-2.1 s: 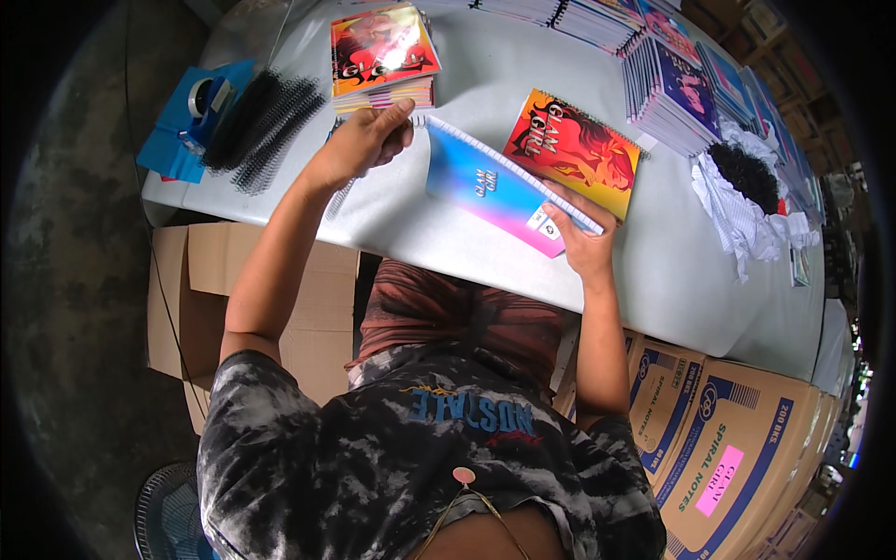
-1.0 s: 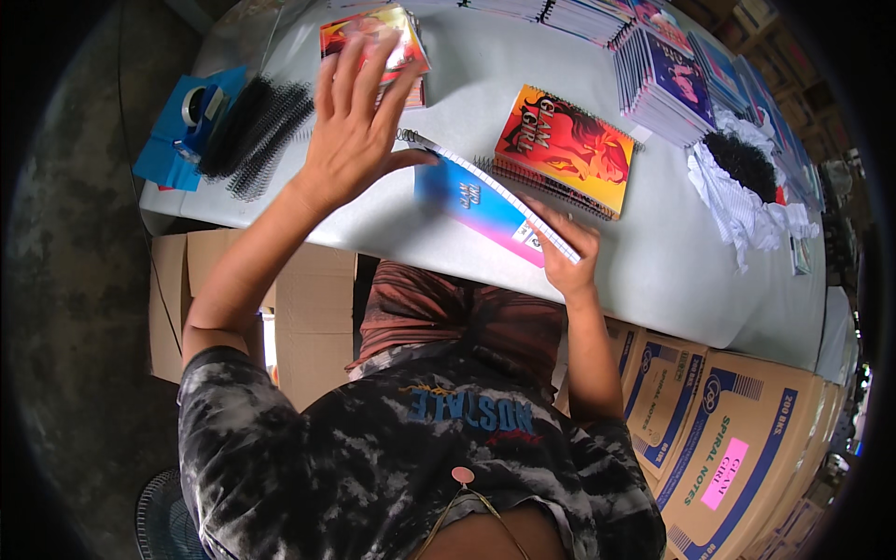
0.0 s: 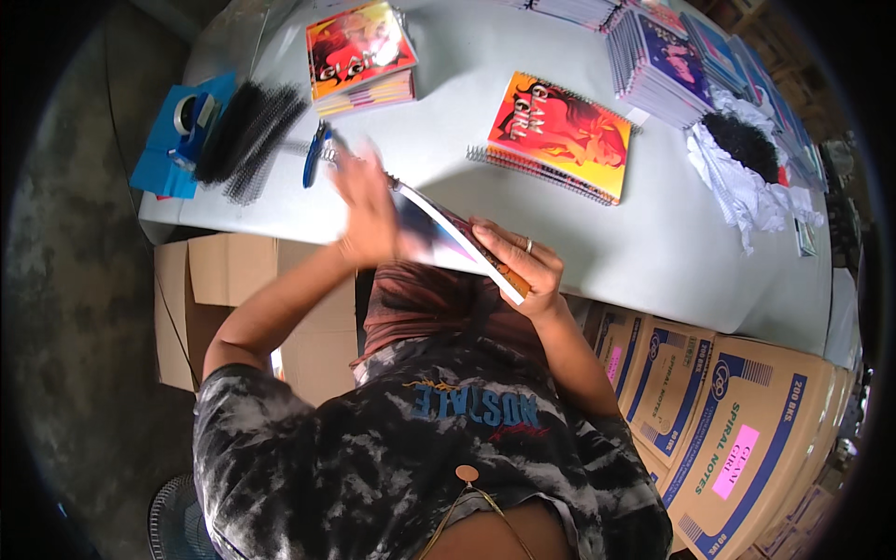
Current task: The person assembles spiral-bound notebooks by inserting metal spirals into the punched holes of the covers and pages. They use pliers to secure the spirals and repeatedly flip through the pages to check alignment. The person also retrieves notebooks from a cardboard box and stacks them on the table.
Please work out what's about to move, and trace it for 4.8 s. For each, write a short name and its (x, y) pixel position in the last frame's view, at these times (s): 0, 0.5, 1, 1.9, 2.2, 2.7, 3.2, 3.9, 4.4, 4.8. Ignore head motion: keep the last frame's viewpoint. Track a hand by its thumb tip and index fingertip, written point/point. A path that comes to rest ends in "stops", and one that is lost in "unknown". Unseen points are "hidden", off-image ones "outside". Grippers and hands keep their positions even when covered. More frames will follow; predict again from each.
Glam Girl notebook: (451, 238) (441, 255) (437, 256) (465, 251) (462, 241) (489, 246) (493, 232) (569, 135) (613, 144) (604, 141)
Glam Girl notebook: (360, 48) (360, 48) (360, 48) (360, 48) (360, 48) (360, 48) (360, 48) (360, 48) (360, 48) (389, 118)
stack of spiral-bound notebooks: (559, 140) (559, 140) (559, 140) (559, 140) (559, 140) (559, 140) (559, 140) (560, 151) (605, 158) (596, 159)
black metal spiral coil: (367, 168) (376, 203) (333, 190) (392, 188) (396, 184) (491, 168) (533, 194) (546, 172) (587, 171) (581, 170)
left hand: (417, 272)/(375, 183) (438, 309)/(407, 229) (423, 290)/(405, 234) (467, 317)/(447, 217) (457, 306)/(440, 204) (441, 184)/(445, 172) (484, 168)/(488, 144) (510, 173)/(483, 106) (543, 159)/(550, 100) (389, 178)/(417, 155)
right hand: (484, 252)/(481, 226) (463, 262)/(456, 235) (456, 255)/(449, 226) (444, 248)/(442, 208) (445, 241)/(443, 203) (495, 221)/(497, 158) (503, 182)/(520, 165) (592, 186)/(630, 173) (641, 196)/(669, 192) (485, 223)/(489, 161)

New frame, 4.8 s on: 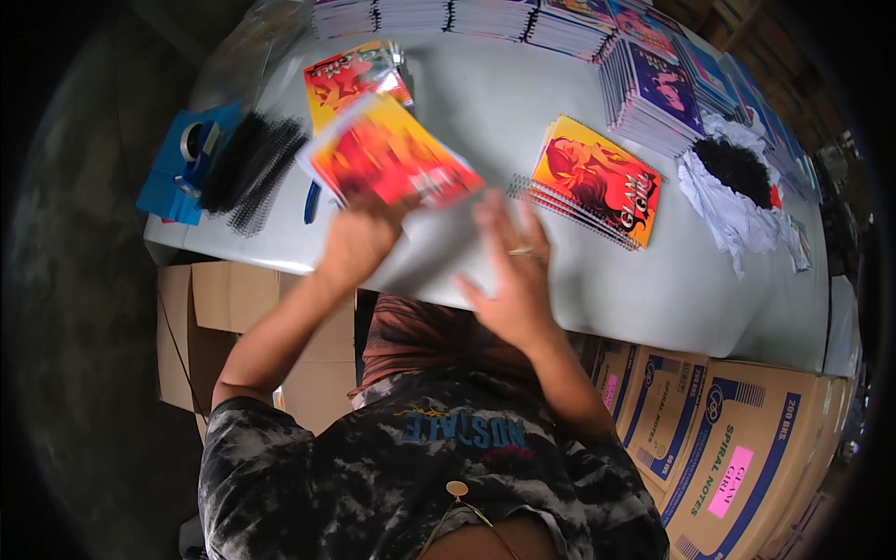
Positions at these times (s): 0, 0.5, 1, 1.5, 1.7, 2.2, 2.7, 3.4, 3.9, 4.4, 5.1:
Glam Girl notebook: (389, 158) (481, 226) (471, 249) (485, 227) (484, 224) (479, 230) (479, 232) (458, 262) (430, 274) (427, 287) (439, 280)
black metal spiral coil: hidden hidden (262, 180) (316, 183) (341, 196) (328, 187) (345, 178) (377, 173) (339, 205) (336, 227) (368, 217)
left hand: (389, 217)/(416, 196) (421, 229)/(424, 199) (285, 158)/(273, 159) (348, 164)/(360, 166) (376, 182)/(379, 204) (356, 167)/(359, 203) (381, 180)/(378, 171) (420, 305)/(407, 230) (400, 259)/(329, 180) (407, 304)/(341, 218) (420, 285)/(372, 181)
right hand: (480, 262)/(484, 204) (518, 245)/(522, 231) (514, 265)/(514, 249) (533, 249)/(534, 223) (532, 246)/(533, 221) (525, 251)/(527, 227) (527, 254)/(523, 232) (497, 274)/(491, 246) (470, 294)/(466, 269) (461, 303)/(457, 278) (467, 279)/(454, 252)

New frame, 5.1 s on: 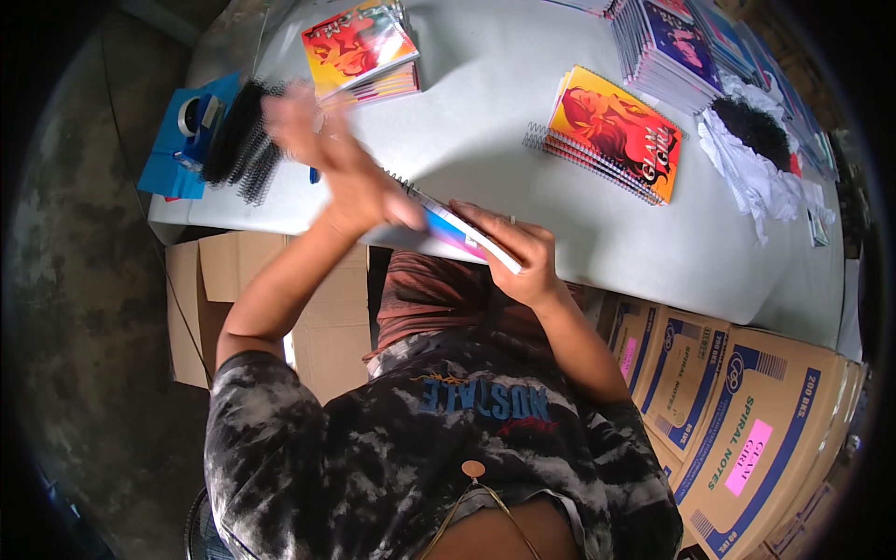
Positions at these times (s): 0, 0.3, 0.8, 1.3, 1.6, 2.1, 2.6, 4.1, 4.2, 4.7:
Glam Girl notebook: (451, 231) (442, 234) (455, 236) (479, 209) (508, 238) (532, 221) (630, 128) (614, 126) stops
Glam Girl notebook: (358, 48) (358, 48) (358, 48) (358, 48) (358, 48) (358, 48) (358, 48) (493, 195) (488, 186) (505, 176)
black metal spiral coil: (371, 165) (343, 166) (351, 169) (419, 138) (551, 163) (574, 181) (644, 101) (629, 90) stops
black metal spiral coil: hidden hidden hidden hidden hidden hidden hidden hidden (268, 140) (313, 142)
left hand: (430, 234)/(374, 128) (445, 267)/(384, 158) (447, 281)/(444, 191) (509, 278)/(462, 179) (465, 146)/(475, 134) (519, 145)/(524, 136) (573, 93)/(557, 98) (300, 114)/(282, 107) (288, 121)/(273, 123) (345, 111)/(356, 119)
right hand: (480, 230)/(465, 201) (463, 237)/(447, 207) (449, 238)/(439, 197) (459, 234)/(477, 167) (521, 165)/(515, 143) (539, 175)/(558, 162) (672, 169)/(669, 163) (534, 215)/(532, 197) (530, 211)/(527, 191) (547, 191)/(548, 165)

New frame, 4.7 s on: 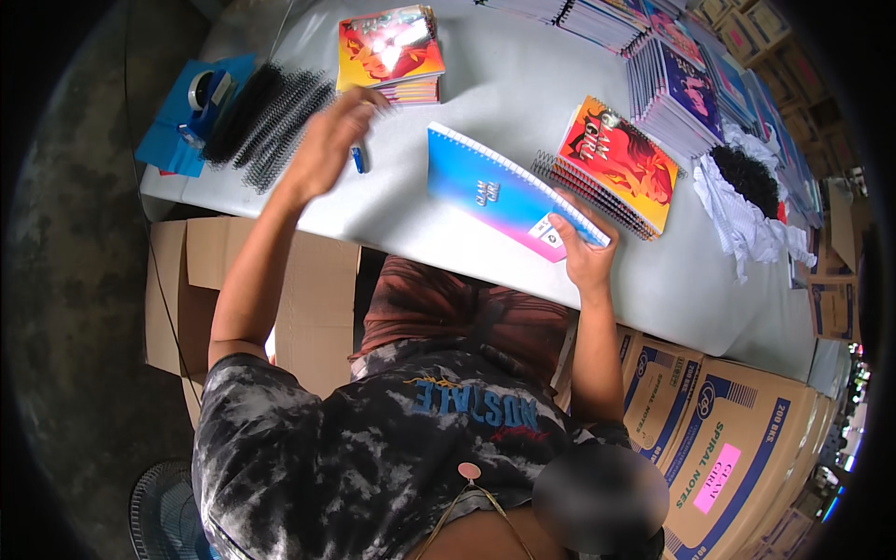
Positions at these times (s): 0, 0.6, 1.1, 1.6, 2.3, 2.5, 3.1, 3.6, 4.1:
Glam Girl notebook: (510, 196) (505, 194) (504, 198) (481, 223) (462, 233) (464, 229) (427, 239) (455, 218) (485, 218)
black metal spiral coil: (329, 137) (362, 162) (399, 129) (386, 141) (409, 177) (417, 163) (363, 235) (416, 189) (427, 136)
left hand: (367, 111)/(375, 121) (411, 105)/(402, 145) (426, 139)/(436, 105) (444, 230)/(408, 141) (462, 237)/(427, 138) (448, 263)/(426, 155) (498, 102)/(514, 51) (515, 47)/(558, 6) (461, 290)/(492, 220)
right hand: (552, 216)/(557, 192) (547, 221)/(546, 197) (543, 219)/(546, 195) (520, 241)/(520, 214) (493, 251)/(495, 223) (499, 245)/(501, 217) (440, 261)/(418, 239) (485, 242)/(471, 215) (519, 235)/(522, 207)

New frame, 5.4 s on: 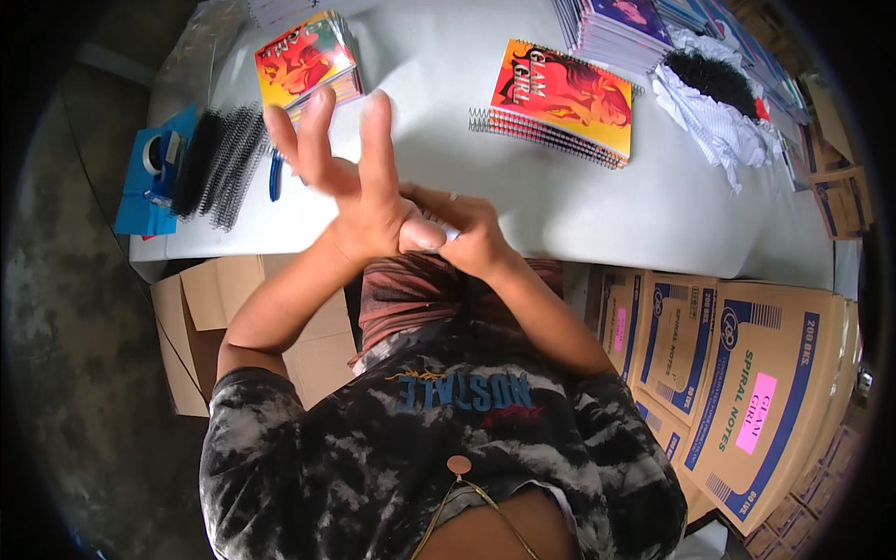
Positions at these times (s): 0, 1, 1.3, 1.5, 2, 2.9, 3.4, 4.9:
Glam Girl notebook: (434, 221) (474, 163) (629, 39) (626, 88) (627, 88) (563, 99) (551, 93) (551, 93)
Glam Girl notebook: (304, 62) (304, 62) (304, 62) (304, 62) (304, 62) (304, 62) (430, 172) (450, 161)
black metal spiral coil: (364, 185) (527, 123) (561, 36) (575, 92) (587, 93) (542, 143) (536, 129) (536, 129)
left hand: (456, 272)/(429, 160) (455, 100)/(424, 52) (498, 55)/(485, 51) (494, 92)/(487, 81) (553, 82)/(561, 30) (459, 76)/(447, 51) (335, 206)/(338, 192) (329, 136)/(323, 100)
right hand: (418, 225)/(405, 185) (495, 114)/(514, 90) (626, 120)/(639, 117) (635, 150)/(633, 148) (655, 130)/(690, 125) (626, 139)/(652, 132) (483, 141)/(486, 103) (485, 168)/(477, 146)

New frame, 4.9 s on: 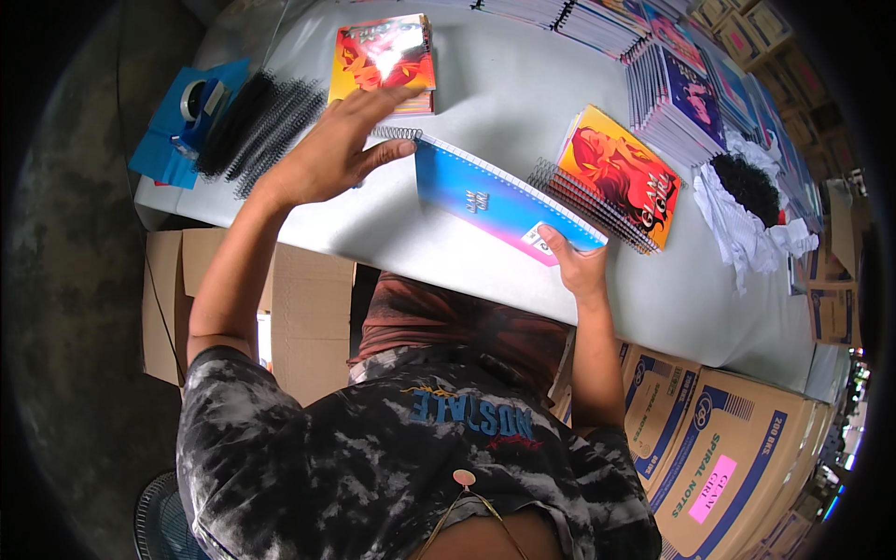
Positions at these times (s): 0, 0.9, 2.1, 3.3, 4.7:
Glam Girl notebook: (501, 203) (463, 243) (462, 227) (448, 205) (509, 252)
black metal spiral coil: (381, 133) (374, 159) (415, 162) (431, 162) (588, 231)
left hand: (408, 148)/(413, 108) (402, 180)/(345, 122) (465, 331)/(487, 242) (453, 322)/(487, 248) (526, 193)/(543, 182)
right hand: (545, 227)/(543, 205) (500, 264)/(500, 238) (490, 245)/(494, 212) (490, 236)/(493, 201) (553, 218)/(565, 208)

